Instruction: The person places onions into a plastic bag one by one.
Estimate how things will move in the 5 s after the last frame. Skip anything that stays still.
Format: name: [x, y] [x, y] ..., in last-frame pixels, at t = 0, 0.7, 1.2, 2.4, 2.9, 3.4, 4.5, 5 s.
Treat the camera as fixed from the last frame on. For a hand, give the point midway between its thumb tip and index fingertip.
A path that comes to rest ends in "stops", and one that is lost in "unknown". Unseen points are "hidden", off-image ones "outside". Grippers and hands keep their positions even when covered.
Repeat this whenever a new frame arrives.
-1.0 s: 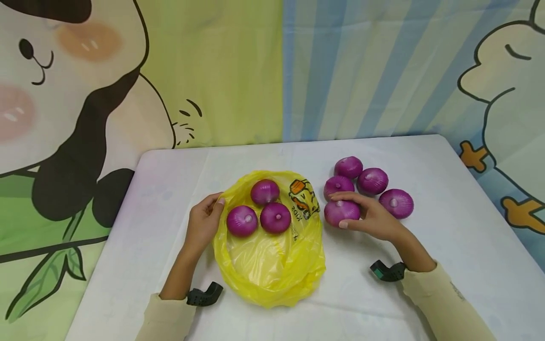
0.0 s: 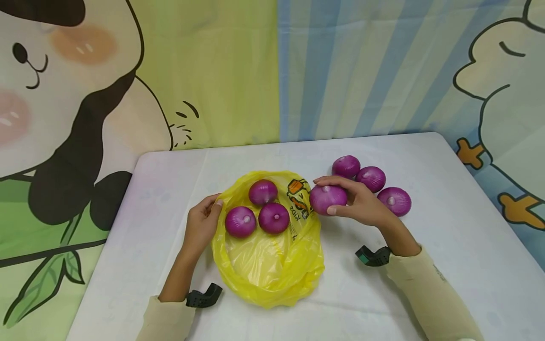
purple onion: [328, 199] [311, 196] [293, 192] [253, 216] [250, 222] [255, 223] [267, 270] [267, 270]
right hand: [320, 197] [303, 195] [283, 190] [242, 216] [238, 224] [243, 221] [257, 209] [275, 200]

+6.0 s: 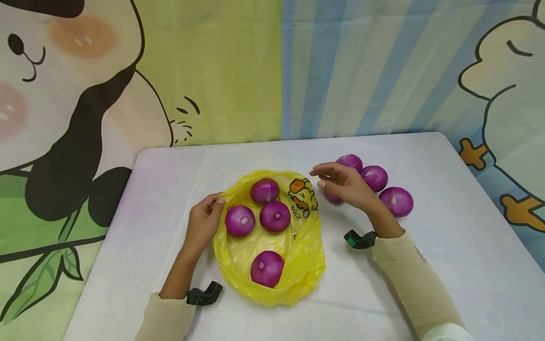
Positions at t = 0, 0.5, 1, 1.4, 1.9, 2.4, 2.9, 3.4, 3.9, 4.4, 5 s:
purple onion: [334, 194] [334, 194] [334, 194] [338, 189] [335, 189] [334, 190] [334, 185] [324, 183] [308, 185] [282, 194] [263, 198]
right hand: [315, 177] [337, 176] [339, 179] [336, 180] [327, 186] [327, 189] [328, 183] [318, 181] [302, 184] [276, 193] [254, 199]

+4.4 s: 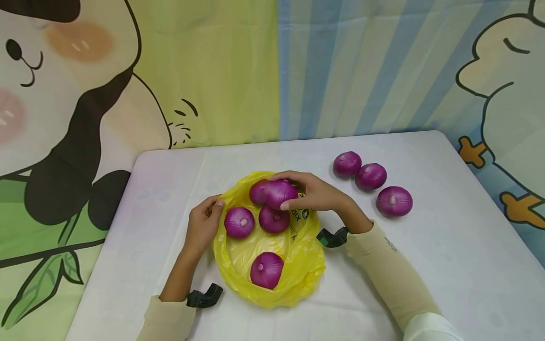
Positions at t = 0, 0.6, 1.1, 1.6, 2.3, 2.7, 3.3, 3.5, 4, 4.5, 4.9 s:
purple onion: [280, 195] [262, 199] [253, 203] [250, 207] [249, 202] stops
right hand: [275, 194] [253, 200] [243, 204] [240, 207] [256, 197] [279, 194] [310, 189] [320, 190] [349, 193] [377, 186] [399, 183]

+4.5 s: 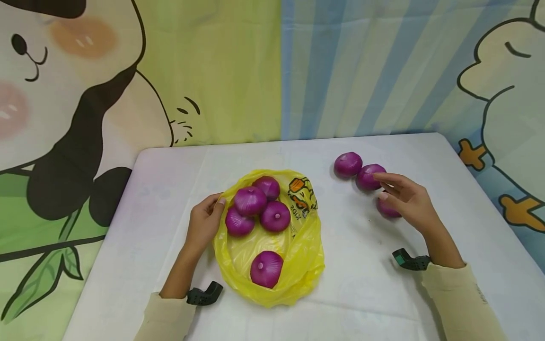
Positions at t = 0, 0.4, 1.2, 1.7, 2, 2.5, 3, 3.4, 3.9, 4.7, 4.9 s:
purple onion: [392, 204] [392, 204] [398, 202] [399, 194] [393, 192] [367, 190] [334, 193] [318, 188] [287, 188] [258, 187] [254, 189]
right hand: [378, 187] [399, 184] [390, 194] [392, 185] [385, 183] [358, 182] [325, 186] [308, 182] [276, 182] [245, 182] [240, 185]

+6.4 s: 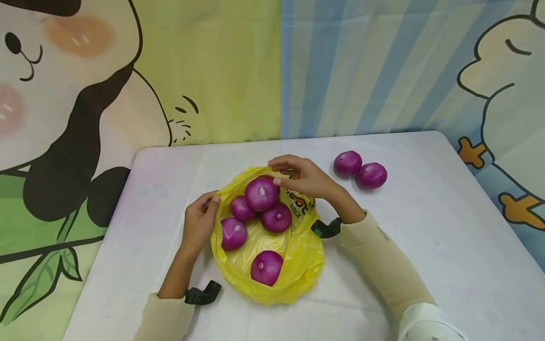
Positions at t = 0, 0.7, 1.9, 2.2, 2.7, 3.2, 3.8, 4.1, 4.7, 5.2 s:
purple onion: [371, 176] [371, 176] [371, 176] [371, 176] [371, 176] [373, 174] [376, 167] [367, 165] [340, 164] [310, 176]
right hand: [271, 173] [288, 168] [352, 155] [363, 153] [371, 160] [368, 169] [371, 161] [362, 159] [333, 159] [302, 172]

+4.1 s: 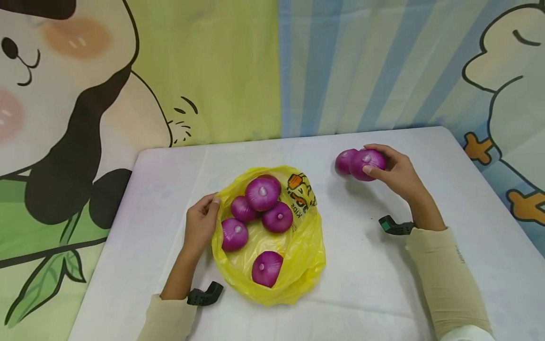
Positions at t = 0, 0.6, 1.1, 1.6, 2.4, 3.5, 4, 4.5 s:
purple onion: [368, 165] [340, 164] [310, 176] [278, 184] [241, 206] [259, 241] stops
right hand: [363, 157] [333, 158] [302, 172] [268, 182] [229, 205] [248, 190] [278, 170] [301, 161]

